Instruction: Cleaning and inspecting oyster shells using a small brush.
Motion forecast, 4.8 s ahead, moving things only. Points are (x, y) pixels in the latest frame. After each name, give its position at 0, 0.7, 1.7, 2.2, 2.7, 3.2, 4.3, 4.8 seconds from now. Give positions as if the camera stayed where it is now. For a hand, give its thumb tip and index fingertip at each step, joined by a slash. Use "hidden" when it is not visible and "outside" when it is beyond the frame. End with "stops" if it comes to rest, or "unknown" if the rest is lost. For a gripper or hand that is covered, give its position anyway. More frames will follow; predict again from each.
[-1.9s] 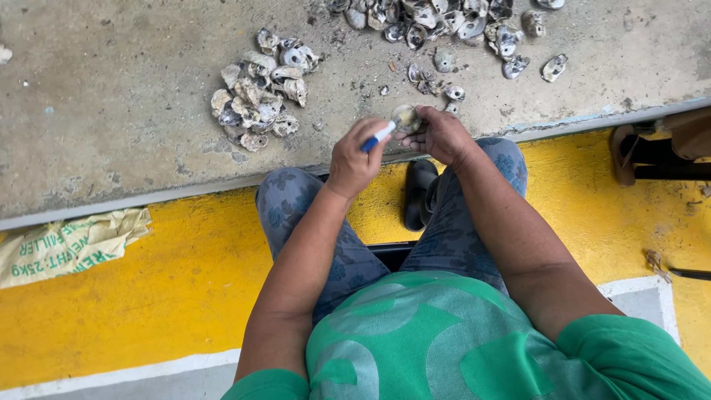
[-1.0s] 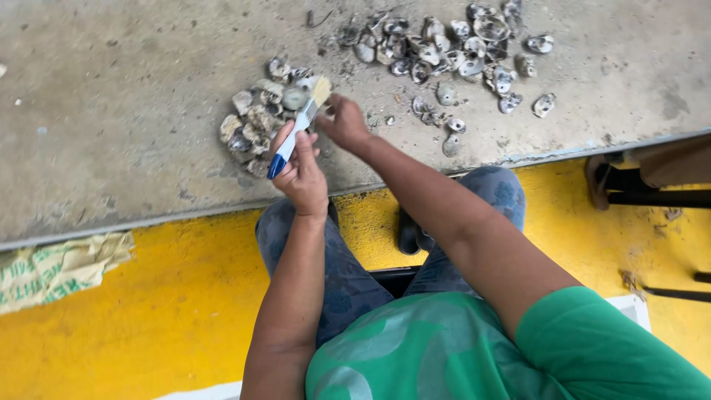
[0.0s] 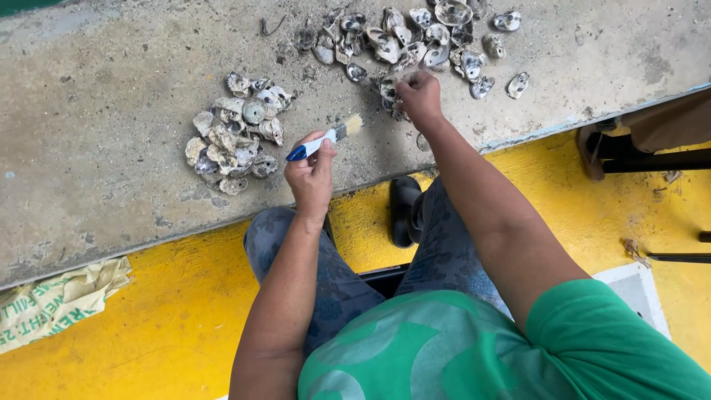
small blue and white brush: (325, 139) (341, 151) (363, 166) (349, 157) (360, 162) (330, 147) (350, 157) (328, 150)
dark ridged oyster shell: (390, 88) (374, 144) (374, 142) (370, 146) (372, 153) (376, 154) (375, 150) (383, 148)
left hand: (327, 144)/(324, 134) (348, 153)/(346, 144) (366, 171)/(366, 158) (356, 159)/(352, 148) (359, 163)/(360, 153) (336, 149)/(334, 141) (347, 157)/(349, 150) (333, 151)/(332, 141)
right hand: (399, 85)/(402, 86) (392, 133)/(389, 125) (385, 146)/(380, 132) (383, 142)/(378, 138) (386, 139)/(378, 138) (394, 128)/(384, 127) (393, 134)/(381, 139) (391, 132)/(388, 130)

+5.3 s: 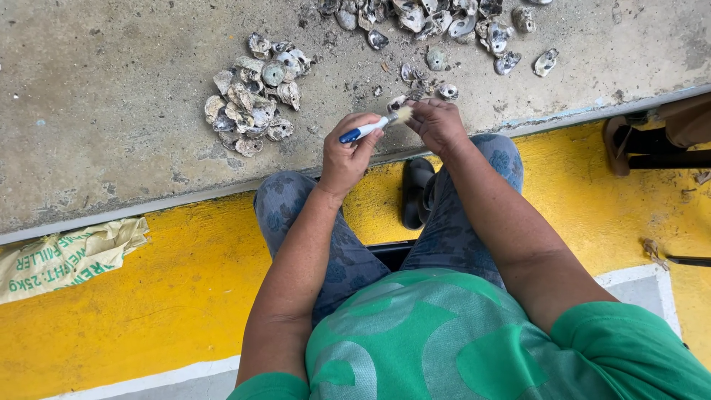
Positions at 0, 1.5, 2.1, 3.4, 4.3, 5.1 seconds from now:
small blue and white brush: (375, 126) (364, 122) (370, 136) (361, 119) (356, 116) (370, 121)
left hand: (381, 132)/(384, 121) (369, 128)/(370, 117) (373, 137)/(374, 127) (368, 125)/(367, 112) (360, 120)/(360, 111) (373, 127)/(373, 120)
right hand: (414, 103)/(415, 105) (407, 122)/(415, 117) (410, 120)/(418, 116) (401, 132)/(400, 109) (413, 103)/(405, 102) (417, 99)/(402, 111)

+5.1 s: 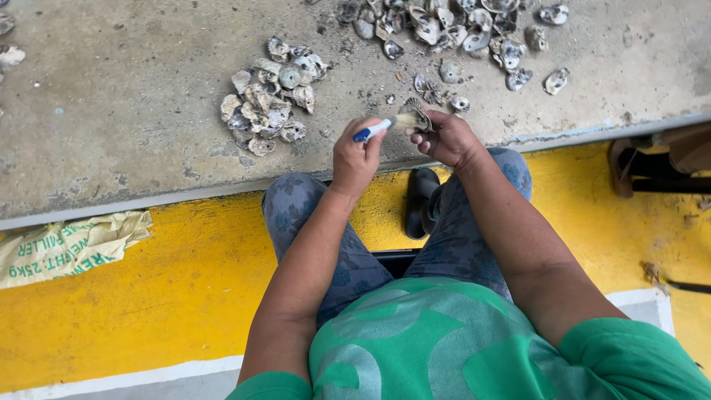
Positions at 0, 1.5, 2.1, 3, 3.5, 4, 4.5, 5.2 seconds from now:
small blue and white brush: (382, 127) (369, 134) (372, 129) (388, 132) (385, 130) (396, 141) (376, 124) (389, 133)
dark ridged oyster shell: (416, 116) (302, 89) stops
small white oyster shell: (459, 102) (459, 102) (448, 104) (426, 125) stops
left hand: (385, 132)/(385, 126) (374, 135)/(373, 126) (375, 135)/(374, 124) (385, 133)/(388, 127) (388, 133)/(388, 126) (397, 145)/(399, 137) (380, 127)/(379, 119) (391, 137)/(391, 127)
right hand: (428, 107)/(413, 118) (469, 77)/(470, 69) (449, 102)/(447, 100) (432, 117)/(423, 115) (430, 116)/(424, 115) (434, 110)/(425, 115) (431, 116)/(423, 114) (424, 131)/(418, 110)

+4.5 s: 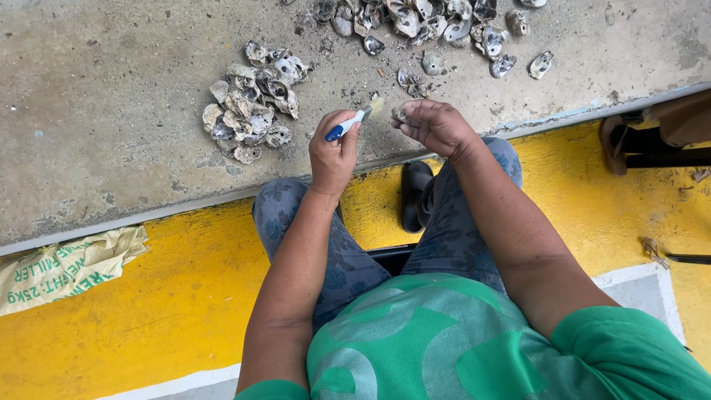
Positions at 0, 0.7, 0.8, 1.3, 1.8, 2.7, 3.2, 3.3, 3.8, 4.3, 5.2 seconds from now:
small blue and white brush: (354, 120) (368, 128) (367, 129) (371, 134) (382, 145) (375, 139) (373, 133) (367, 125) (382, 136) (371, 127) (345, 135)
small white oyster shell: (401, 114) (405, 115) (406, 114) (398, 120) (401, 123) (402, 112) (396, 117) (396, 115) (401, 113) (400, 117) (279, 72)
left hand: (359, 123)/(357, 115) (370, 133)/(369, 122) (370, 134)/(369, 123) (380, 141)/(380, 130) (386, 148)/(388, 138) (381, 144)/(379, 129) (382, 140)/(380, 127) (373, 130)/(370, 120) (380, 137)/(377, 124) (375, 128)/(371, 116) (356, 135)/(351, 128)
right hand: (412, 108)/(404, 107) (407, 123)/(399, 103) (408, 124)/(398, 99) (401, 136)/(394, 92) (404, 137)/(391, 94) (400, 125)/(402, 106) (411, 110)/(401, 101) (411, 105)/(400, 101) (417, 97)/(405, 99) (414, 100)/(405, 105) (303, 81)/(302, 77)

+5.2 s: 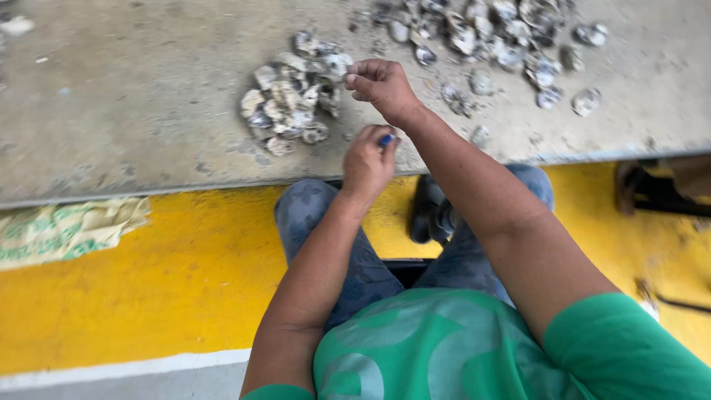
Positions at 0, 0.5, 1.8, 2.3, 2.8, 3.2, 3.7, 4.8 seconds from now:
small blue and white brush: (388, 140) (398, 138) (421, 143) (402, 129) (425, 148) (402, 130) (427, 150) (432, 155)
oval greenish-gray oyster shell: (481, 82) (481, 82) (434, 134) (435, 130) (433, 130) (440, 124) (435, 131) (434, 132)
left hand: (399, 142)/(395, 135) (405, 142)/(404, 131) (426, 150)/(428, 139) (407, 131)/(408, 123) (421, 147)/(424, 138) (402, 132)/(402, 122) (428, 151)/(432, 141) (434, 163)/(438, 150)
right hand: (351, 79)/(350, 75) (519, 90)/(522, 90) (440, 144)/(437, 131) (442, 142)/(441, 128) (444, 140)/(442, 123) (457, 131)/(452, 109) (456, 120)/(437, 128) (457, 121)/(440, 126)

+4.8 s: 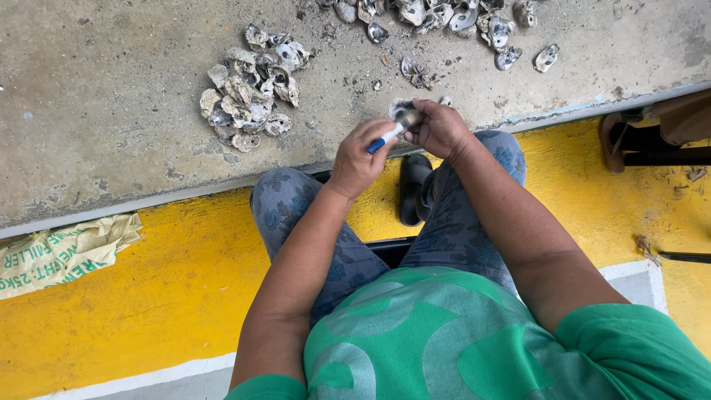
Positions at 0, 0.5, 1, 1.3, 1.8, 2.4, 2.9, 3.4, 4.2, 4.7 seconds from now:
small blue and white brush: (391, 133) (359, 113) (381, 121) (377, 122) (373, 118) (356, 120) (356, 128) (370, 114) (366, 110) (359, 105)
oval greenish-gray oyster shell: (404, 113) (406, 114) (410, 111) (406, 111) (404, 109) (409, 106) (277, 78) stops
small gray oyster shell: (446, 101) (446, 101) (446, 101) (446, 101) (446, 101) (446, 101) (446, 101) (446, 101) (424, 100) (403, 103)
left hand: (395, 141)/(396, 128) (362, 117)/(359, 107) (379, 124)/(379, 116) (375, 122)/(375, 113) (377, 125)/(378, 119) (358, 120)/(356, 118) (365, 129)/(359, 123) (378, 115)/(374, 106) (372, 112)/(371, 104) (362, 108)/(362, 100)
right hand: (420, 98)/(404, 105) (414, 120)/(409, 100) (409, 122)/(410, 88) (409, 122)/(409, 94) (409, 120)/(408, 99) (411, 116)/(408, 95) (300, 68)/(303, 42) (495, 76)/(503, 61) (425, 91)/(425, 95) (419, 97)/(410, 96)

